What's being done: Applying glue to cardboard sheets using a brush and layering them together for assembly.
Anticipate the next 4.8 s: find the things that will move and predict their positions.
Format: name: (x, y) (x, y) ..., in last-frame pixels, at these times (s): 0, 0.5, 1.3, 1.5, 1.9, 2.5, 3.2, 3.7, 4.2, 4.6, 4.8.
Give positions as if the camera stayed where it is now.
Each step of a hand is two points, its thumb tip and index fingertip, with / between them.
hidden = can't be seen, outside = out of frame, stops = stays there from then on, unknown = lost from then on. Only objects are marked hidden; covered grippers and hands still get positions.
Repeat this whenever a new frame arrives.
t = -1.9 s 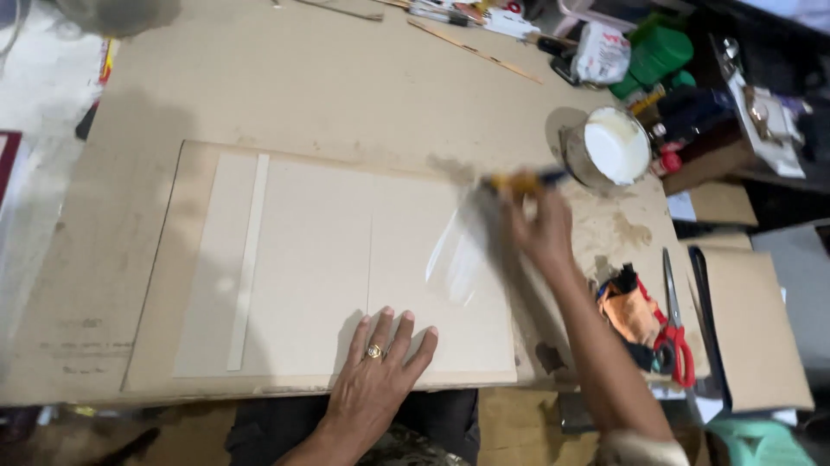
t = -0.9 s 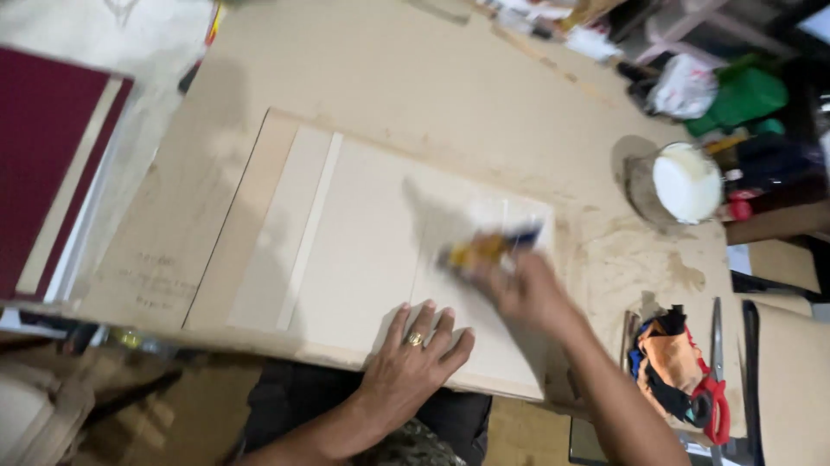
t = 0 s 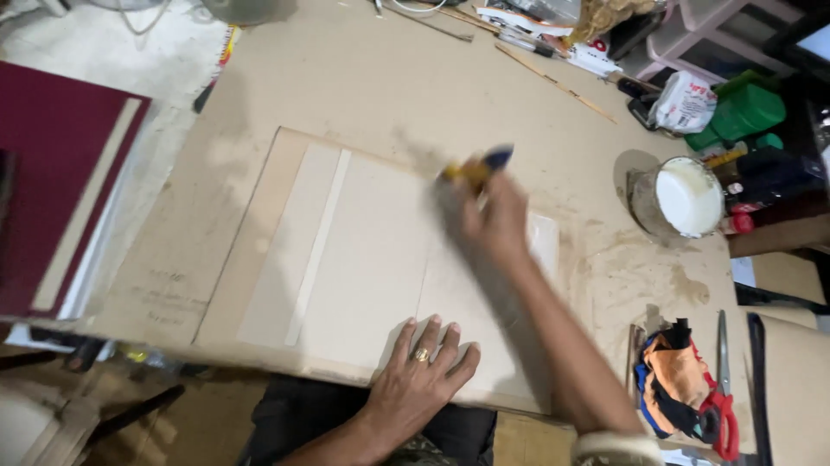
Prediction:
yellow and blue paintbrush: (473, 171) (530, 260) (478, 261) (475, 292) (473, 308) (432, 376) (527, 341) (546, 364) (539, 385) (582, 223) (563, 399)
left hand: (452, 356)/(470, 346) (452, 356)/(471, 345) (437, 375)/(468, 343) (424, 355)/(443, 320) (433, 215)/(451, 218) (419, 214)/(450, 218) (423, 212)/(449, 221) (446, 259)/(450, 219) (440, 279)/(449, 220) stops
right hand: (457, 186)/(457, 173) (525, 258)/(520, 251) (471, 268)/(466, 253) (457, 302)/(459, 283) (456, 325)/(454, 321) (456, 377)/(433, 388) (502, 339)/(486, 344) (524, 356)/(503, 363) (518, 376)/(510, 371) (569, 222)/(565, 218) (552, 387)/(537, 382)

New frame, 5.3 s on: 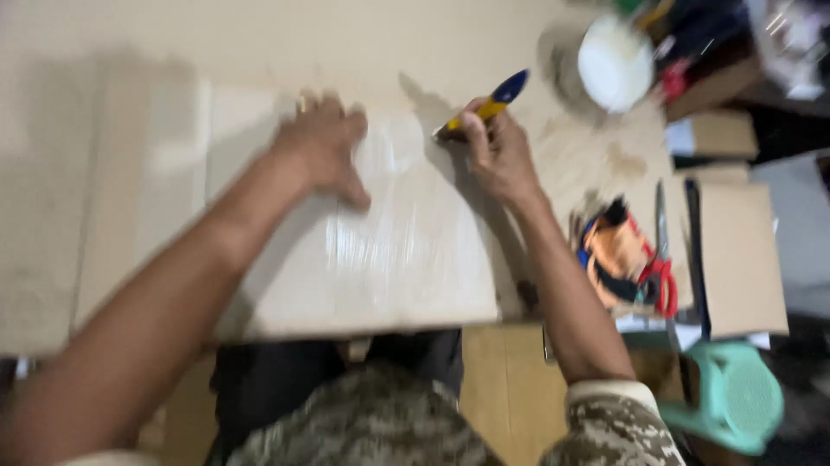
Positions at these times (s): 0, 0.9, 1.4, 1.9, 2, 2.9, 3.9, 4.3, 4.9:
yellow and blue paintbrush: (482, 110) (480, 266) (469, 286) (519, 96) (499, 142) (434, 137) (484, 235) (527, 206) (544, 206)
narrow cardboard strip: (200, 168) (200, 168) (200, 168) (200, 168) (200, 168) (200, 168) (200, 168) (200, 168) (211, 205)
left hand: (362, 208)/(358, 140) (361, 206)/(362, 122) (360, 208)/(361, 127) (363, 206)/(363, 121) (362, 208)/(361, 122) (367, 217)/(330, 153) (374, 215)/(348, 136) (250, 266)/(210, 230) (212, 321)/(202, 306)
right hand: (463, 121)/(457, 123) (450, 279)/(441, 267) (443, 293)/(449, 273) (492, 116)/(498, 97) (488, 157)/(488, 140) (427, 166)/(425, 150) (464, 250)/(459, 231) (521, 216)/(522, 205) (539, 203)/(536, 198)

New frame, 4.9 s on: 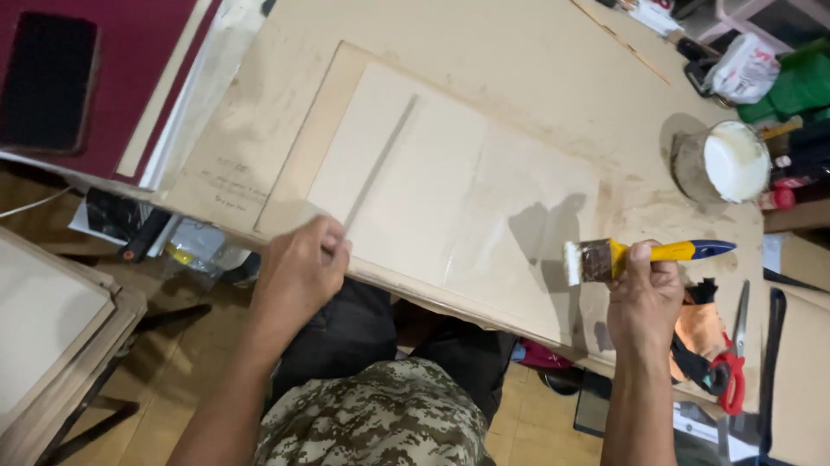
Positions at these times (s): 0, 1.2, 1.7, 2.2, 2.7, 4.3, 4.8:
yellow and blue paintbrush: (643, 255) (577, 105) (594, 223) (535, 200) (440, 75) (803, 156) (810, 196)
narrow cardboard strip: (379, 162) (382, 183) (354, 172) (370, 199) (374, 173) (294, 131) (277, 120)
left hand: (347, 251)/(342, 237) (327, 261)/(329, 237) (349, 46)/(359, 47) (392, 145)/(399, 125) (362, 231)/(359, 224) (254, 145)/(245, 138) (239, 167)/(233, 132)
right hand: (640, 251)/(636, 246) (547, 113)/(561, 98) (575, 224)/(570, 224) (516, 203)/(527, 186) (422, 92)/(434, 76) (778, 148)/(794, 152) (778, 186)/(786, 194)

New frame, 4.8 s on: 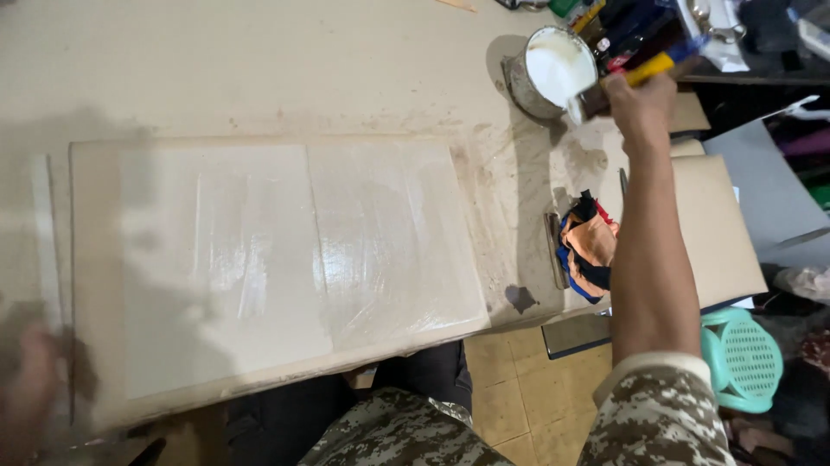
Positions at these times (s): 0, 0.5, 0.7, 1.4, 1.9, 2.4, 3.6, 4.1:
yellow and blue paintbrush: (638, 75) (372, 178) (173, 290) (123, 151) (205, 133) (236, 121) (291, 110) (214, 98)
narrow cardboard strip: (49, 272) outside stops
left hand: (47, 337)/(11, 305) (278, 385)/(263, 344) (251, 364)/(250, 348) (229, 359)/(237, 360) (217, 362)/(233, 356) (228, 360)/(245, 359) (238, 353)/(255, 352) (225, 351)/(250, 349)
right hand: (609, 77)/(619, 81) (348, 208)/(357, 181) (170, 306)/(168, 297) (128, 167)/(148, 178) (207, 159)/(213, 156) (233, 144)/(230, 139) (291, 131)/(281, 121) (217, 129)/(220, 129)

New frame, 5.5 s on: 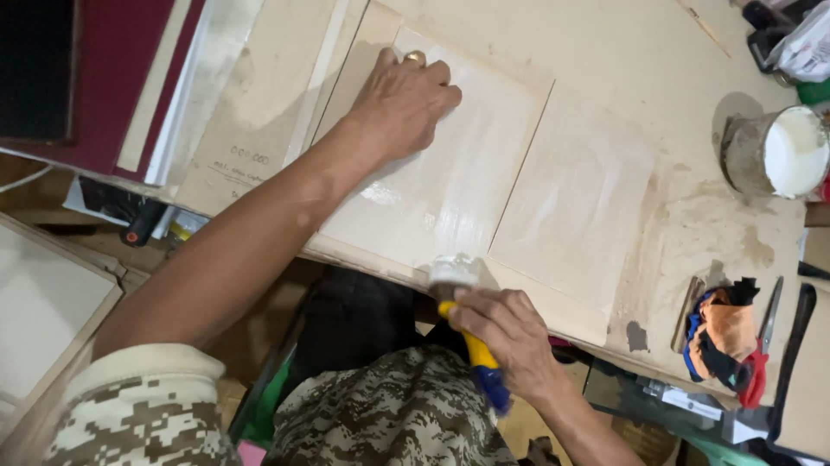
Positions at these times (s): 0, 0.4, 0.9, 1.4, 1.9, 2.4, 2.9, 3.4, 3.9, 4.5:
yellow and blue paintbrush: (472, 337) (499, 183) (426, 223) (470, 141) (446, 173) (366, 211) (329, 229) (358, 155) (392, 136) (477, 282)
left hand: (423, 104)/(439, 111) (422, 101)/(442, 108) (428, 93)/(446, 110) (432, 92)/(450, 113) (440, 91)/(458, 110) (445, 78)/(450, 87) (435, 89)/(444, 92) (435, 87)/(441, 89) (434, 91)/(440, 90) (425, 83)/(429, 103)
right hand: (459, 336)/(453, 313) (485, 201)/(481, 198) (450, 231)/(429, 238) (458, 164)/(453, 156) (487, 183)/(458, 192) (388, 213)/(380, 215) (356, 234)/(349, 234) (371, 181)/(361, 167) (402, 172)/(398, 167) (469, 282)/(460, 270)

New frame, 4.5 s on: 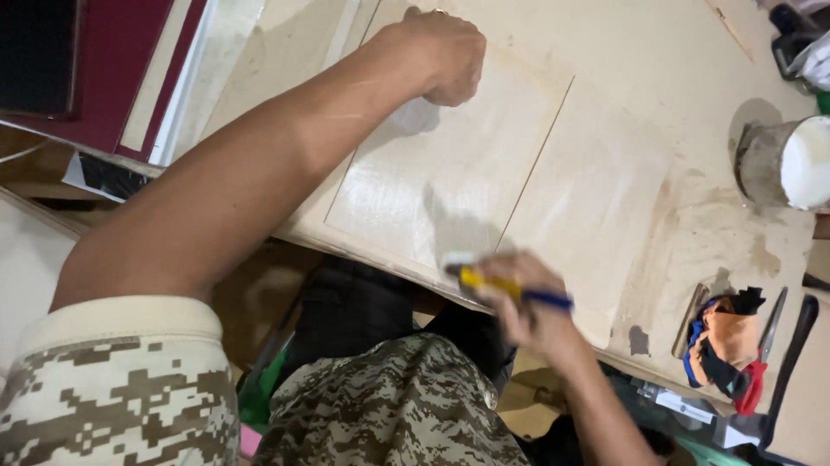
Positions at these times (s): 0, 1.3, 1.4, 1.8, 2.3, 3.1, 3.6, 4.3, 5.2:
yellow and blue paintbrush: (506, 286) (808, 238) (808, 232) outside outside (788, 230) (823, 251) stops
pale cardboard sheet: (586, 194) (586, 194) (586, 194) (586, 194) (586, 194) (586, 194) (586, 194) (600, 194) (600, 235)
left hand: (450, 71)/(453, 91) (454, 177)/(459, 92) (457, 175)/(458, 94) (456, 176)/(459, 92) (455, 175)/(458, 96) (458, 171)/(459, 88) (454, 169)/(458, 88) stops
right hand: (490, 282)/(479, 268) (783, 247)/(761, 241) (799, 252)/(778, 232) outside (810, 215)/outside (784, 244)/(759, 234) (686, 225)/(672, 220) (676, 206)/(676, 207) (671, 258)/(671, 246)

